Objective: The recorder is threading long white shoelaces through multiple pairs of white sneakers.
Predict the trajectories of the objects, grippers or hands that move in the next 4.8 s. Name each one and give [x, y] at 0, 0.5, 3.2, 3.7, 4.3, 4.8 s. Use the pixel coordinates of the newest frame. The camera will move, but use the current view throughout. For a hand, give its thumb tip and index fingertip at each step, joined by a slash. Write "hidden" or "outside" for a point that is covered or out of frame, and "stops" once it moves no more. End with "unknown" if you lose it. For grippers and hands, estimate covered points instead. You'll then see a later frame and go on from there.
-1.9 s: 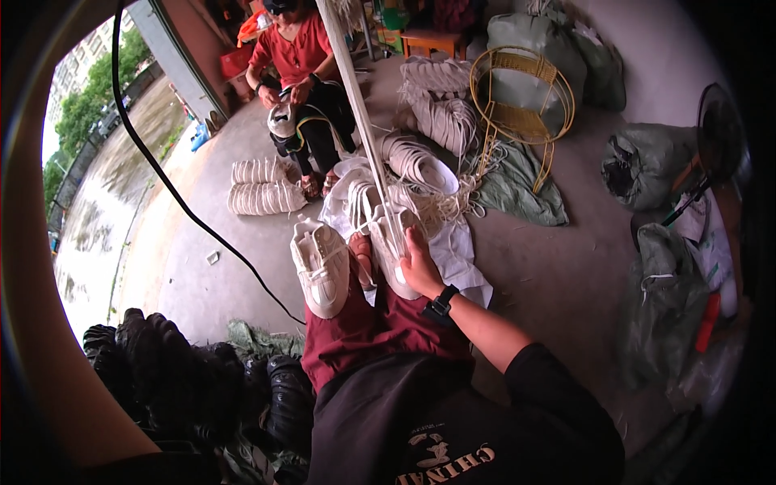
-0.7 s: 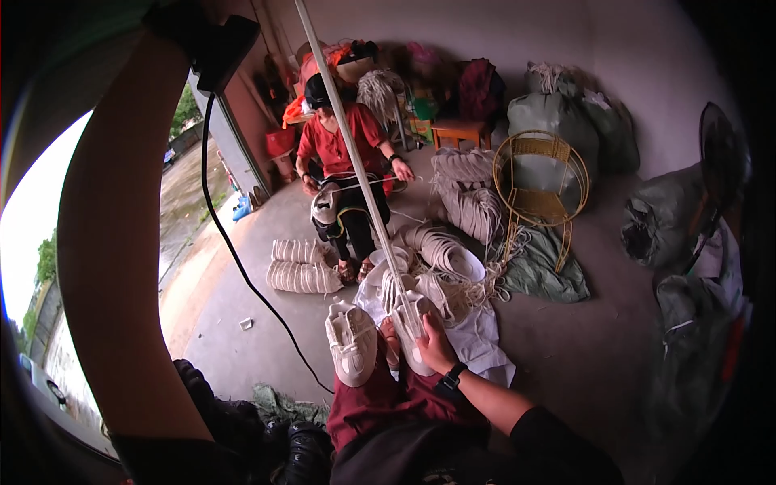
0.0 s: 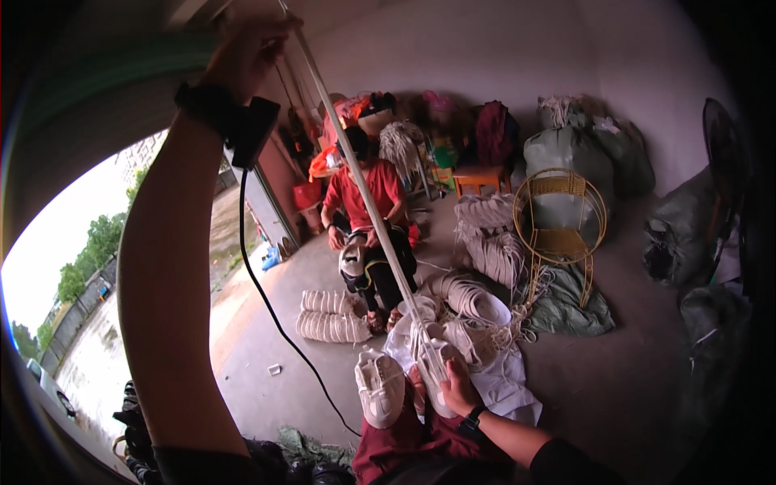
long white shoelace: [359, 176] [359, 163] hidden hidden [393, 309] [419, 354]
right hand: [447, 379]/[452, 358] [449, 384]/[456, 363] [432, 368]/[437, 350] [433, 368]/[437, 349] [456, 352]/[452, 333] [426, 345]/[421, 348]

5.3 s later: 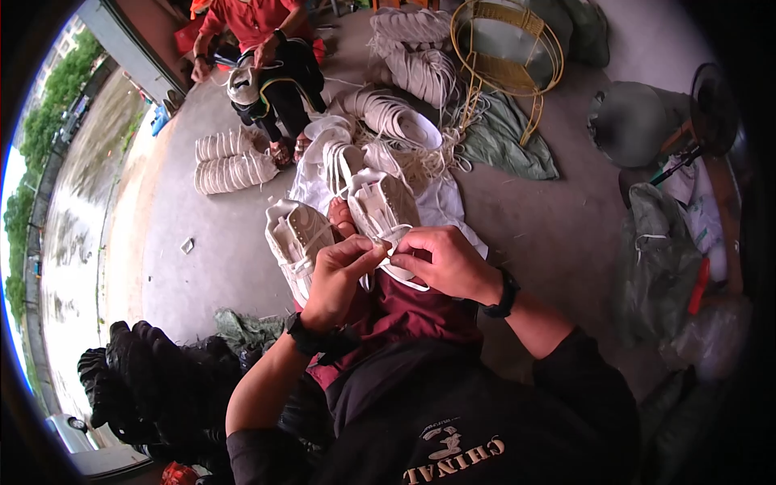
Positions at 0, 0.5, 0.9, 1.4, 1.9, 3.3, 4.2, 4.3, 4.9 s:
long white shoelace: [395, 261] [378, 251] [380, 257] [374, 234] [367, 247] [391, 205] [378, 207] [379, 208] [375, 218]
left hand: [380, 248]/[389, 251] [365, 244]/[372, 245] [368, 248]/[374, 248] [271, 240]/[277, 234] [152, 277]/[147, 254] [381, 188]/[385, 198] [370, 198]/[369, 206] [370, 198]/[369, 206] [372, 209]/[368, 213]
right hand: [401, 257]/[403, 250] [393, 239]/[389, 243] [389, 255]/[389, 254] [524, 158]/[516, 154] [652, 162]/[649, 154] [407, 182]/[408, 185] [397, 194]/[401, 201] [397, 195]/[401, 202] [385, 204]/[386, 213]

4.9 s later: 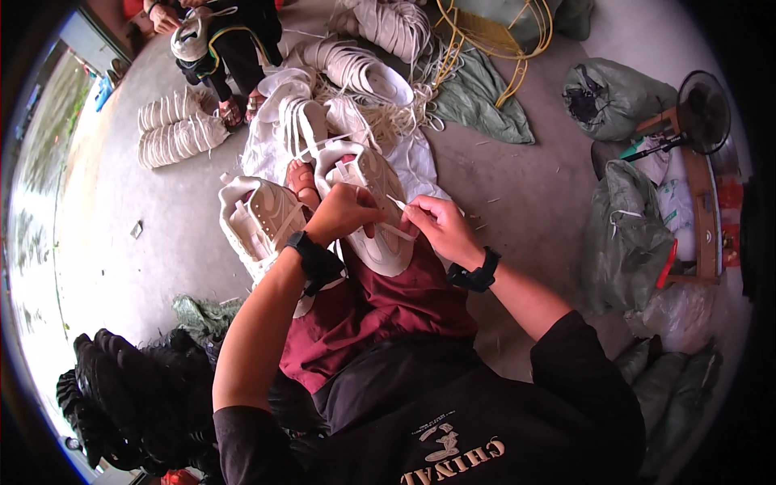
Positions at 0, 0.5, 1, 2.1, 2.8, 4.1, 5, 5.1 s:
long white shoelace: [393, 227] [392, 219] [385, 225] [380, 229] [386, 229] [401, 215] [407, 210] [407, 210]
white sneaker upper: [372, 200] [375, 201] [372, 200] [370, 202] [371, 198] [378, 192] [389, 196] [389, 196]
left hand: [387, 212]/[379, 217] [381, 216]/[378, 216] [376, 214]/[374, 215] [371, 214]/[372, 217] [377, 214]/[380, 216] [393, 211]/[386, 204] [399, 204]/[389, 202] [396, 203]/[387, 202]
right hand: [410, 208]/[408, 219] [411, 210]/[411, 213] [399, 216]/[407, 217] [389, 212]/[389, 164] [378, 199]/[387, 149] [418, 205]/[418, 177] [431, 211]/[436, 209] [430, 211]/[435, 209]

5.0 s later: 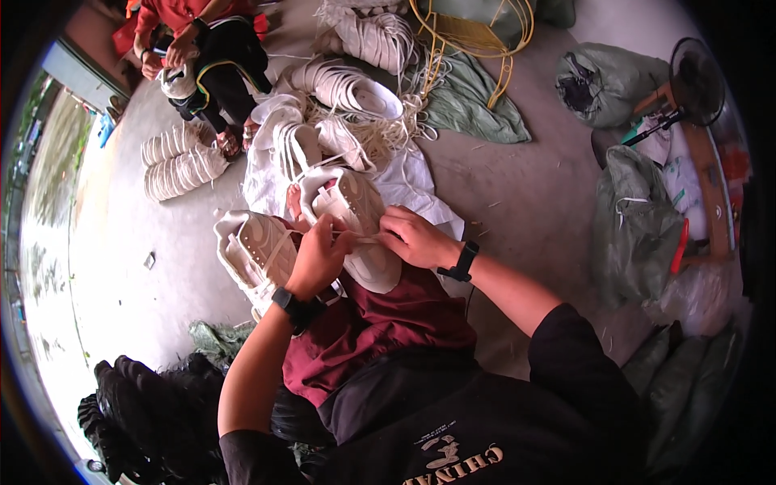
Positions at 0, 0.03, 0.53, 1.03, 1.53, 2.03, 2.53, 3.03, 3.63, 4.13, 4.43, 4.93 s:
long white shoelace: [363, 238] [363, 237] [326, 236] [347, 237] [351, 237] [344, 228] [363, 241] [353, 248] [336, 252] [335, 253] [337, 249] [324, 253]
white sneaker upper: [356, 222] [358, 221] [386, 218] [376, 223] [376, 220] [392, 217] [369, 226] [338, 236] [300, 251] [299, 252] [310, 244] [324, 239]
left hand: [353, 233]/[345, 231] [350, 232]/[343, 231] [186, 242]/[189, 243] [310, 246]/[305, 224] [319, 225]/[316, 224] [280, 233]/[274, 223] [362, 243]/[345, 231] [349, 247]/[333, 241] [336, 252]/[321, 247] [331, 252]/[325, 245] [327, 247]/[325, 244] [306, 251]/[303, 252]
right hand: [387, 236]/[393, 232] [387, 235]/[392, 232] [398, 231]/[404, 231] [395, 234]/[400, 235] [394, 231]/[397, 230] [401, 229]/[402, 229] [382, 227]/[393, 234] [376, 245]/[381, 240] [362, 240]/[360, 245] [351, 259]/[352, 208] [345, 251]/[351, 198] unknown

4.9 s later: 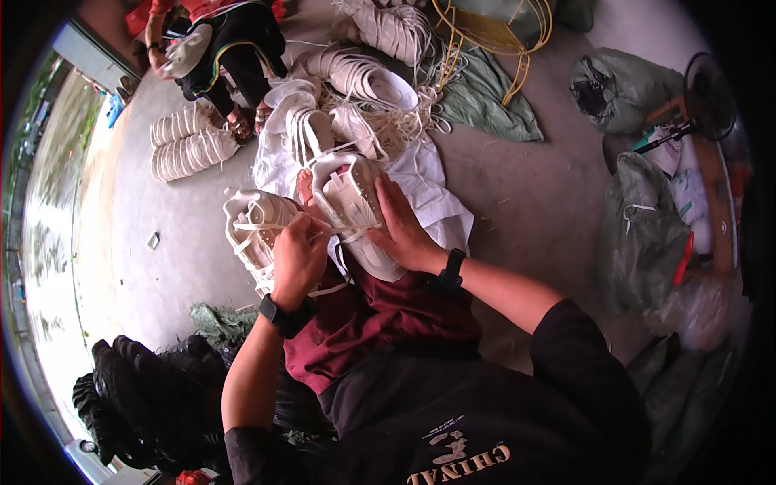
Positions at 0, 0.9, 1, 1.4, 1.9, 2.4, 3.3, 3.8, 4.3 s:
long white shoelace: [343, 232] [367, 226] [370, 226] [374, 233] [329, 261] [418, 244] [440, 228] [391, 231] [390, 230]
white sneaker upper: [353, 211] [381, 203] [386, 203] [395, 209] [401, 205] [402, 218] [402, 218] [438, 200] [420, 197]
left hand: [325, 228]/[321, 229] [364, 223]/[356, 221] [362, 218]/[354, 217] [369, 217]/[359, 215] [421, 290]/[418, 282] [378, 247]/[364, 232] [384, 244]/[378, 246] [395, 238]/[389, 242] [378, 244]/[367, 247]

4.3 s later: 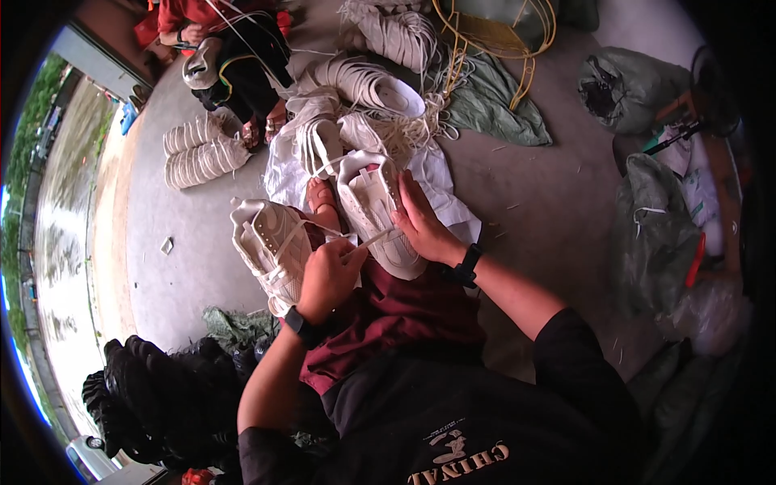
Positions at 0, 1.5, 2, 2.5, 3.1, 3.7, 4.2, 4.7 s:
long white shoelace: [376, 239] [217, 343] [189, 352] [185, 365] [196, 357] [231, 320] [231, 313] [288, 330]
white sneaker upper: [380, 211] [306, 319] hidden hidden [280, 327] [301, 270] [296, 259] [259, 293]
left hand: [364, 252]/[355, 255] [126, 386]/[124, 388] [105, 395]/[109, 397] [103, 418]/[105, 418] [107, 412]/[110, 412] [108, 388]/[109, 391] [97, 379]/[100, 379] [246, 329]/[245, 316]
right hand: [397, 212]/[405, 172] [366, 267]/[370, 222] unknown

